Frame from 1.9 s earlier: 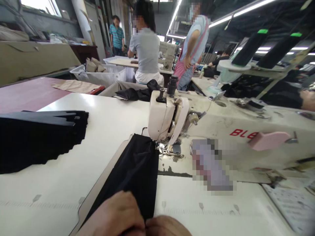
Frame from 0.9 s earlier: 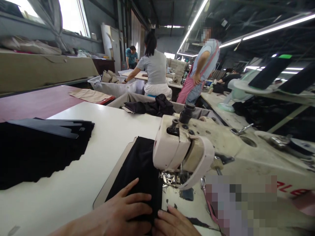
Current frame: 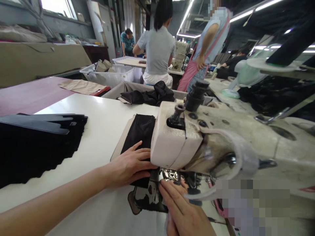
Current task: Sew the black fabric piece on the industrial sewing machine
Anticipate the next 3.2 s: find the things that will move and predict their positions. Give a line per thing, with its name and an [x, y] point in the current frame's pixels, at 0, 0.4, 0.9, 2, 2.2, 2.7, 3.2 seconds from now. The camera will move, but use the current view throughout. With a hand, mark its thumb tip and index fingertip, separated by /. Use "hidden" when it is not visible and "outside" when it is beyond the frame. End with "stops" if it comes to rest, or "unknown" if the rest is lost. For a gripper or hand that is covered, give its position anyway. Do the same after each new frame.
black fabric piece with beige lining: [138, 146] [126, 167] [107, 184] [109, 187] [107, 186] [106, 184] [107, 181]
left hand: [149, 172]/[156, 169] [141, 179]/[148, 165] [135, 213]/[146, 187] [160, 195]/[171, 187] [166, 183]/[168, 184] [155, 176]/[156, 181] [155, 170]/[159, 172]
right hand: [178, 213]/[159, 188] outside/[175, 199] outside/[161, 210] [164, 198]/[161, 189] [162, 201]/[160, 185] [166, 217]/[159, 189] [168, 208]/[158, 181]

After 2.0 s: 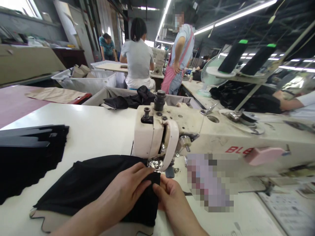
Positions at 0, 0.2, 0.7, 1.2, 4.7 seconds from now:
black fabric piece with beige lining: [98, 187] [97, 188] [95, 187] [96, 184] [95, 172]
left hand: [146, 184]/[155, 177] [152, 174]/[153, 175] [142, 171]/[143, 176] [142, 167]/[146, 168] [147, 175]/[148, 180]
right hand: [149, 185]/[147, 180] [148, 188]/[147, 178] [154, 203]/[146, 181] [155, 195]/[145, 175] [164, 194]/[151, 181]

